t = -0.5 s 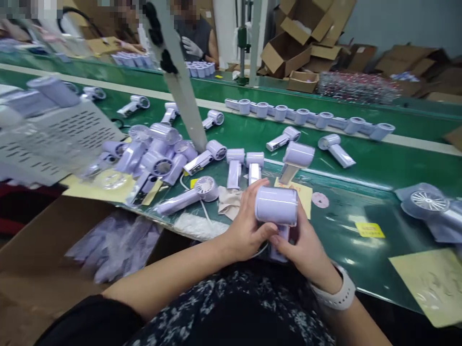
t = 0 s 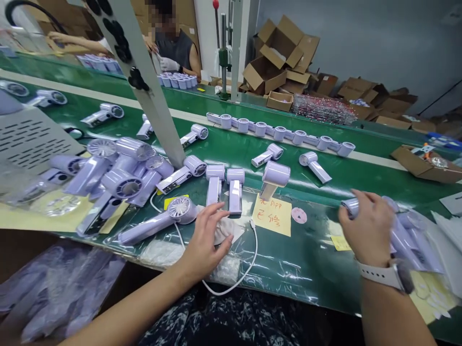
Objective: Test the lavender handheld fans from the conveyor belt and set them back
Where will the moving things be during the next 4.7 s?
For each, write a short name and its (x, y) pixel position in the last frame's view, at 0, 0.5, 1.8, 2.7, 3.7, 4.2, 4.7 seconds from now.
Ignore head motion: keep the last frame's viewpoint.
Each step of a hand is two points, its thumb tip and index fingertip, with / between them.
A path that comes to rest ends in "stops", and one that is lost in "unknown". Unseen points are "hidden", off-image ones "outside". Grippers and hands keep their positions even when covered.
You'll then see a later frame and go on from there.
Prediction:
lavender handheld fan: (396, 231) (369, 230) (369, 230) hidden hidden hidden hidden
lavender handheld fan: (268, 155) (268, 155) (328, 229) (139, 229) (139, 232) (139, 240) (107, 215)
lavender handheld fan: (314, 165) hidden (348, 220) (184, 213) (181, 214) (171, 217) (140, 196)
white charging cable: (242, 279) (242, 279) (242, 279) (225, 313) (215, 312) (214, 317) (224, 296)
left hand: (226, 233)/(228, 215) (217, 241)/(227, 229) (268, 302)/(273, 229) (134, 213)/(195, 218) (122, 207)/(183, 224) (107, 244)/(187, 235) (55, 228)/(153, 218)

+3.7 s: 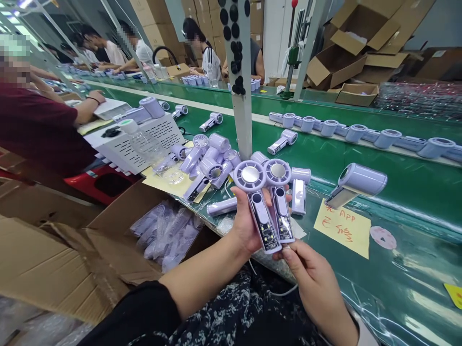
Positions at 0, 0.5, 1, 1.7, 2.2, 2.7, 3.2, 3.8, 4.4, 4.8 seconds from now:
lavender handheld fan: (257, 200) (256, 206) (227, 184) (275, 248) (268, 257) (237, 224) (227, 190) (306, 217) (293, 215) (289, 214)
lavender handheld fan: (279, 194) (281, 194) (245, 175) (295, 258) (284, 270) (262, 233) (335, 216) (357, 237) (336, 231) (334, 232)
white charging cable: (287, 292) (286, 296) (295, 283) stops
small off-white wiping cloth: (297, 229) (297, 229) (297, 229) (316, 235) (302, 252) (302, 231) stops
left hand: (235, 179)/(266, 204) (233, 203)/(271, 215) (205, 185)/(246, 194) (270, 222)/(282, 266) (281, 223)/(282, 265) (228, 200)/(248, 240) (242, 201)/(245, 183) (308, 243)/(299, 214) (300, 243)/(290, 220) (296, 239)/(290, 217)
right hand: (282, 248)/(278, 267) (291, 242)/(288, 267) (307, 234)/(306, 248) (305, 228)/(297, 197) (284, 222)/(277, 214) (293, 197)/(308, 173) (319, 243)/(316, 227) (342, 255)/(330, 238) (325, 246)/(317, 234) (324, 251)/(314, 234)

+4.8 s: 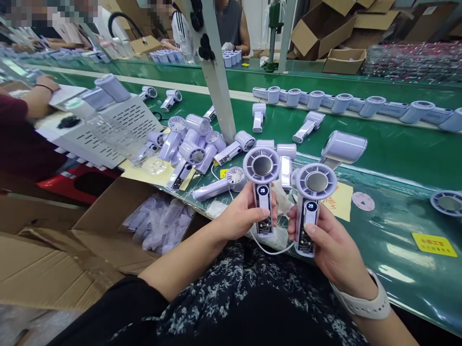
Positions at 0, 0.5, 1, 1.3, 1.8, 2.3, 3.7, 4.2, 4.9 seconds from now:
lavender handheld fan: (262, 185) (266, 188) (263, 185) (264, 187) (282, 196) (279, 198) (282, 241) (177, 146) (339, 208)
lavender handheld fan: (312, 201) (315, 203) (316, 203) (314, 204) (323, 204) (334, 216) (339, 251) (353, 219) (369, 185)
left hand: (277, 212)/(273, 193) (276, 206)/(268, 194) (277, 205)/(271, 190) (278, 193)/(266, 184) (277, 202)/(272, 192) (276, 199)/(285, 199) (283, 234)/(299, 228) (255, 174)/(231, 158) (311, 231)/(306, 174)
right hand: (304, 220)/(297, 206) (309, 214)/(300, 208) (308, 217)/(299, 205) (320, 204)/(303, 210) (329, 206)/(312, 201) (341, 206)/(317, 212) (320, 260)/(329, 226) unknown

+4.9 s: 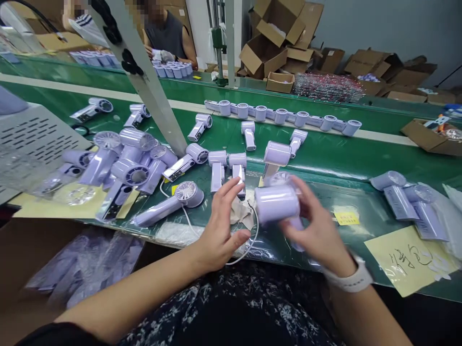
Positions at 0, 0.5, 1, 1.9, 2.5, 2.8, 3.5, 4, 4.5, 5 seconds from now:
lavender handheld fan: (280, 208) (292, 182) (302, 190) (363, 195) (363, 195) (363, 195) hidden hidden hidden hidden
lavender handheld fan: (289, 186) (376, 188) (379, 193) (379, 193) (379, 193) (379, 193) hidden hidden hidden hidden
lavender handheld fan: (248, 134) (248, 134) (248, 134) (249, 128) (288, 93) (198, 189) (154, 178) (157, 188) (149, 188) (162, 197)
lavender handheld fan: (297, 140) (297, 140) (297, 140) (271, 131) (338, 103) (228, 174) (203, 167) (201, 172) (191, 172) (196, 176)
white charging cable: (249, 248) (249, 248) (249, 248) (249, 248) (249, 248) (249, 248) (235, 268) (221, 284) (219, 275) (220, 278)
left hand: (249, 236)/(243, 184) (192, 242)/(210, 234) (215, 216)/(220, 209) (210, 219)/(220, 217) (238, 222)/(241, 197) (212, 187)/(235, 186) (143, 169)/(200, 180) (152, 185)/(210, 192) (115, 187)/(191, 197) (138, 195)/(204, 200)
right hand: (277, 218)/(291, 177) (384, 196)/(384, 183) (310, 196)/(301, 186) (263, 146)/(266, 141) (319, 169)/(322, 155) (228, 237)/(230, 205) (236, 228)/(234, 230) (226, 223)/(224, 246) (222, 222)/(228, 250) (227, 222)/(226, 246)

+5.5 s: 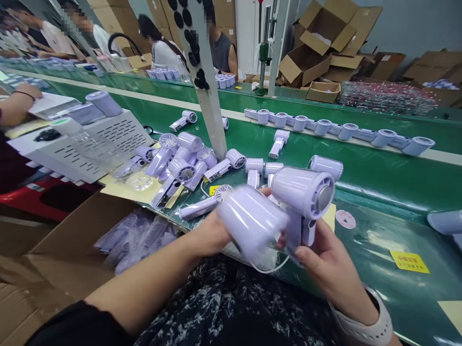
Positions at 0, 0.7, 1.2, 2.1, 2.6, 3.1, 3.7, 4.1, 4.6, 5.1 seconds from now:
lavender handheld fan: (249, 221) (261, 201) (262, 204) (259, 203) (255, 199) (256, 201) (258, 206) (270, 225) (260, 217) (273, 223)
lavender handheld fan: (303, 204) (313, 213) (309, 218) (304, 222) (305, 220) (305, 218) (304, 222) (311, 234) (316, 236) (328, 234)
left hand: (249, 224)/(256, 202) (274, 233)/(268, 213) (274, 236)/(270, 210) (269, 221)/(262, 208) (261, 216)/(261, 205) (258, 216)/(260, 206) (256, 217)/(259, 209) (269, 242)/(259, 222) (267, 219)/(277, 223) (276, 234)/(282, 217)
right hand: (289, 239)/(289, 213) (301, 234)/(300, 219) (298, 237)/(294, 222) (298, 232)/(292, 225) (298, 231)/(291, 225) (299, 230)/(292, 226) (301, 233)/(290, 230) (320, 229)/(296, 229) (319, 225)/(300, 236) (342, 226)/(323, 223)

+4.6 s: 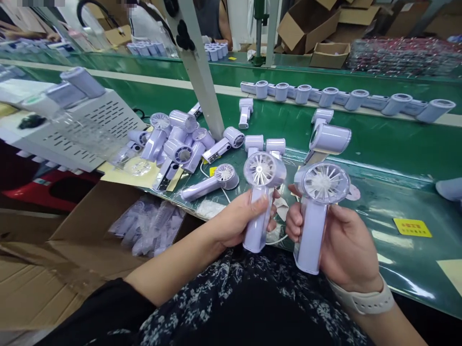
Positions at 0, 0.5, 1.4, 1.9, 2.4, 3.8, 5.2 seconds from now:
lavender handheld fan: (260, 192) (274, 196) (279, 236) (300, 216) (318, 199) hidden hidden
lavender handheld fan: (319, 207) (331, 204) (345, 248) (332, 237) (323, 230) hidden hidden
lavender handheld fan: (212, 183) (212, 183) (212, 183) (212, 183) (212, 183) (260, 177) (209, 170)
lavender handheld fan: (321, 118) (321, 118) (321, 118) (321, 118) (321, 118) (313, 128) (241, 157)
white charging cable: (274, 242) (274, 242) (274, 242) (274, 242) (274, 242) (274, 242) (262, 270)
left hand: (268, 192)/(278, 198) (278, 206)/(284, 190) (282, 220)/(296, 220) unknown
right hand: (322, 195)/(302, 207) (347, 196)/(326, 195) (351, 253)/(337, 223) unknown

